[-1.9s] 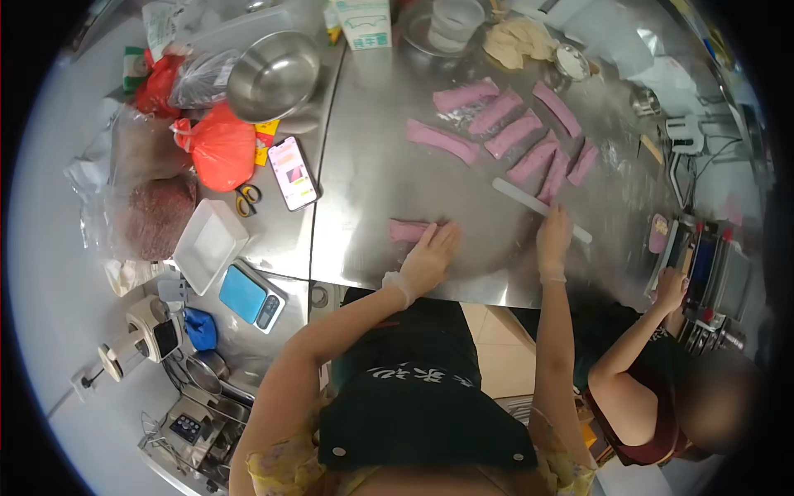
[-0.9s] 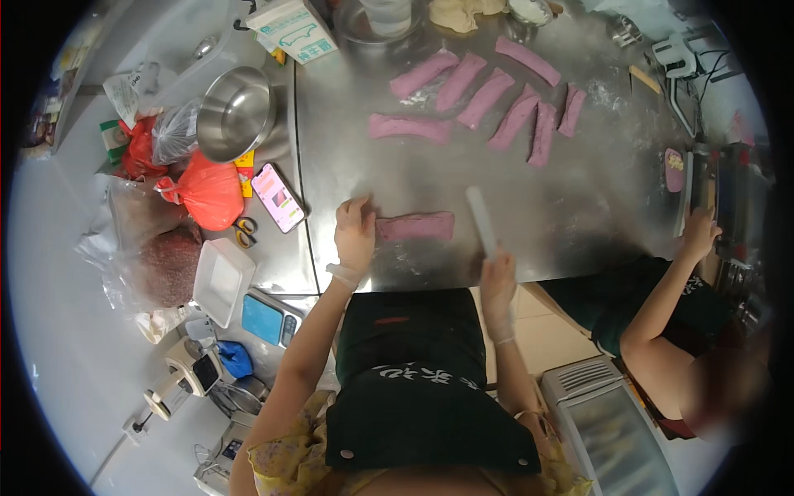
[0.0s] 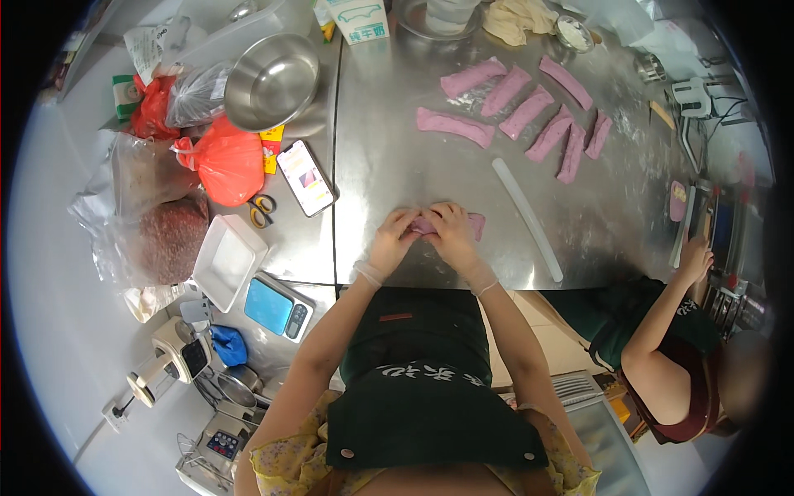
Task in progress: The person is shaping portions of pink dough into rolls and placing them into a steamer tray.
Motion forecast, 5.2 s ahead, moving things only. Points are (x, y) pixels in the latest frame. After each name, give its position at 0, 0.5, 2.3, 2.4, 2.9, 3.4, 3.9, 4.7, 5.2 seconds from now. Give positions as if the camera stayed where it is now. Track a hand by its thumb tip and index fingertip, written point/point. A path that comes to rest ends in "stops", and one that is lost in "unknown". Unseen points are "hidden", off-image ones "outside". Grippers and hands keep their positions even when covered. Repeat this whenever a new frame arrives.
white rolling pin: (530, 217) (530, 217) (478, 258) (477, 259) (480, 261) (529, 264) (529, 238) (531, 244) (531, 234)
left hand: (418, 234)/(419, 212) (419, 229)/(419, 217) (505, 261)/(523, 223) (505, 261)/(524, 224) (515, 263)/(532, 226) (523, 260)/(536, 237) (522, 234)/(525, 208) (530, 213)/(519, 179) (534, 200)/(518, 162)
right hand: (426, 238)/(424, 214) (427, 234)/(425, 219) (464, 282)/(485, 263) (460, 282)/(482, 263) (459, 283)/(486, 264) (523, 275)/(528, 257) (531, 242)/(532, 219) (523, 215)/(535, 195) (522, 201)/(540, 179)

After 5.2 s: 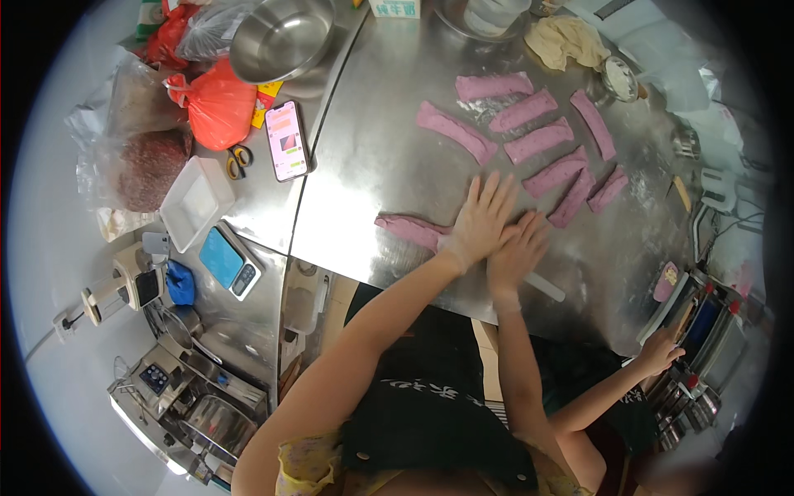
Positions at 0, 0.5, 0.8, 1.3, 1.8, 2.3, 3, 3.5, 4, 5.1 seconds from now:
pink dough piece: (417, 231) (417, 231) (415, 230) (425, 236) (485, 244) (466, 249) (431, 226) (432, 237) (427, 241) (437, 232)
white rolling pin: (502, 267) (488, 289) (508, 273) (545, 237) stops
left hand: (518, 232)/(514, 188) (475, 292)/(470, 245) (393, 251)/(383, 211) (415, 250)/(421, 223) (420, 249)/(427, 242) (450, 228)/(457, 233) (424, 218)/(421, 216) (424, 236)/(440, 218) stops
right hand: (506, 229)/(532, 212) (470, 282)/(488, 262) (502, 275)/(509, 257) (434, 253)/(450, 228) (506, 247)/(501, 233) (487, 258)/(498, 241) (442, 231)/(444, 217) (443, 232)/(443, 222) (436, 233)/(443, 223) (434, 248)/(444, 226)

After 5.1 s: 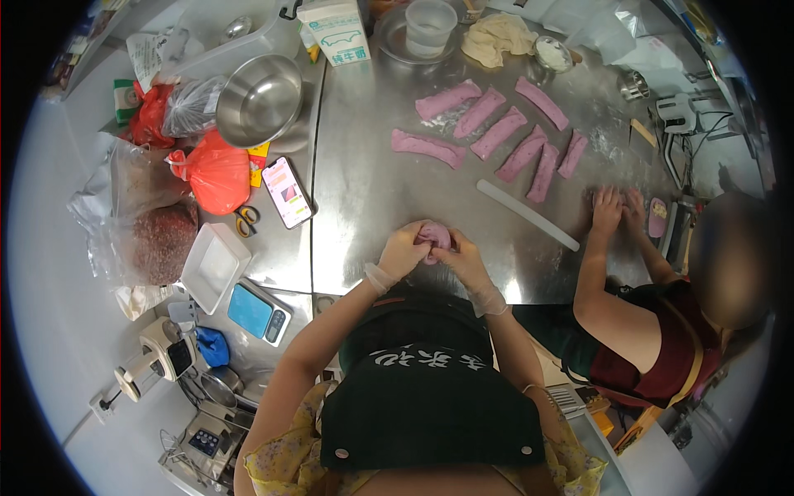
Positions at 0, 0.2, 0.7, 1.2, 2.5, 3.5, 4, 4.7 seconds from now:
pink dough piece: (433, 238) (435, 240) (436, 239) (433, 236) (440, 236) (448, 248) (437, 257) (433, 263)
left hand: (425, 242)/(431, 229) (426, 244)/(429, 226) (427, 242)/(433, 226) (426, 238)/(435, 233) (432, 246)/(422, 230) (437, 252)/(439, 222) (420, 224)/(459, 224) (425, 224)/(462, 237)
right hand: (434, 252)/(437, 231) (436, 254)/(437, 234) (432, 247)/(438, 230) (429, 253)/(437, 220) (442, 249)/(442, 229) (447, 252)/(456, 231) (446, 261)/(456, 235) (451, 263)/(448, 250)

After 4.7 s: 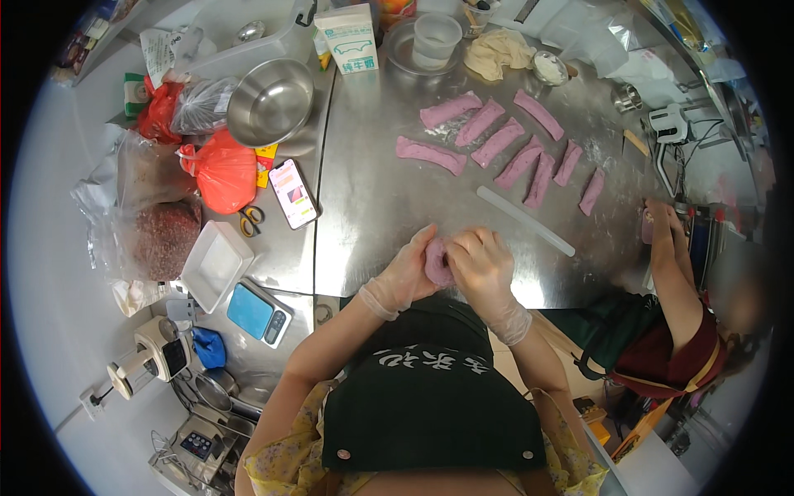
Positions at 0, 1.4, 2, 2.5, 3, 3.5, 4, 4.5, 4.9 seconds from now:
pink dough piece: (438, 262) (450, 243) (446, 242) (446, 252) (450, 250) (447, 287) (472, 316) (506, 372) (534, 413)
left hand: (430, 226)/(465, 239) (448, 249)/(449, 226) (443, 248)/(443, 232) (439, 259)/(447, 229) (446, 259)/(443, 240) (438, 290)/(450, 264) (466, 287)/(498, 290) (517, 344)/(537, 355) (550, 391)/(556, 402)
right hand: (455, 261)/(454, 248) (455, 253)/(466, 232) (449, 253)/(462, 226) (451, 262)/(452, 239) (452, 263)/(461, 233) (451, 298)/(452, 271) (449, 332)/(482, 321) (488, 390)/(530, 371) (520, 423)/(552, 415)

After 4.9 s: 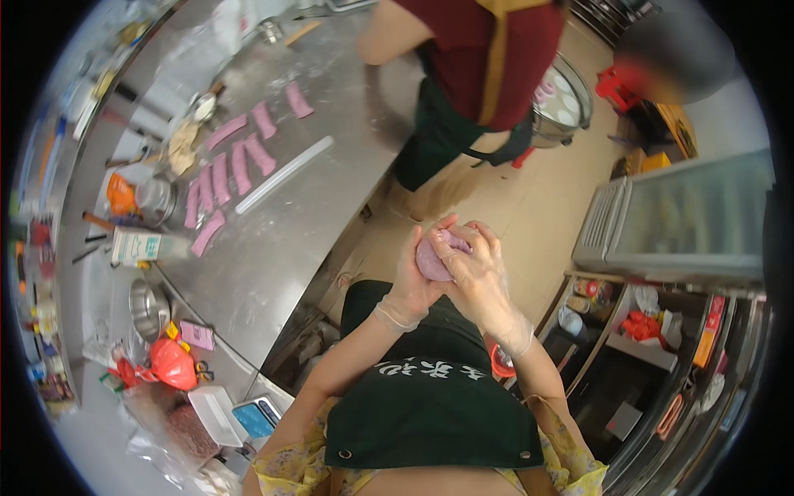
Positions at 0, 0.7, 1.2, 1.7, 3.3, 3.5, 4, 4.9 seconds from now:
pink dough piece: (435, 257) (556, 207) (585, 153) (606, 131) (527, 88) (527, 85) stops
left hand: (415, 225)/(455, 219) (543, 182)/(562, 194) (569, 141)/(586, 155) (591, 121)/(603, 127) (523, 95)/(514, 93) (524, 94)/(515, 90) (523, 91)/(516, 86) (544, 223)/(537, 222)
right hand: (444, 281)/(437, 237) (538, 236)/(559, 195) (570, 177)/(586, 146) (602, 149)/(614, 134) (532, 95)/(528, 91) (534, 91)/(530, 86) (531, 88)/(530, 86) (559, 165)/(552, 165)

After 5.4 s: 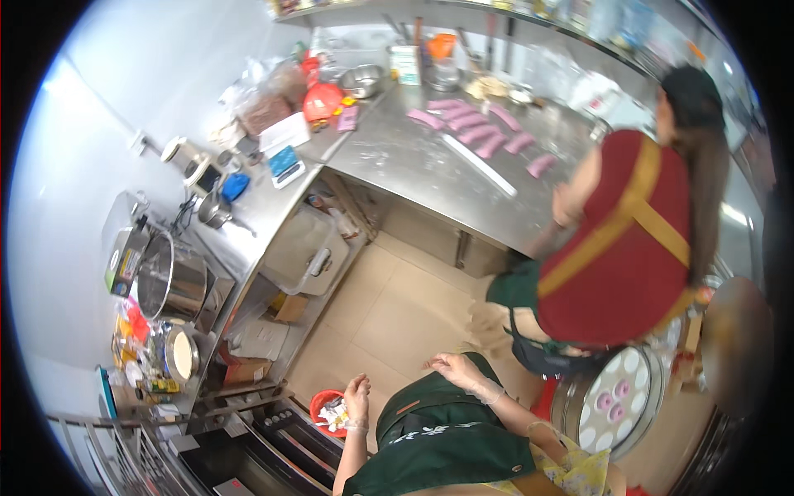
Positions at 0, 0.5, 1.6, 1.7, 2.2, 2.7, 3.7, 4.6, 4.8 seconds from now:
pink dough piece: (426, 118) (426, 118) (434, 133) (433, 131) (417, 133) (412, 153) stops
left hand: (367, 382)/(367, 374) (372, 282)/(374, 280) (422, 132)/(421, 135) (422, 134)/(421, 136) (407, 146)/(411, 146) (421, 182)/(433, 171) stops
right hand: (436, 367)/(435, 362) (428, 245)/(428, 245) (455, 152)/(459, 157) (451, 149)/(454, 155) (440, 158)/(442, 159) (430, 181)/(437, 176) (426, 183)/(434, 170) (428, 179)/(431, 176) (428, 178)/(429, 176)

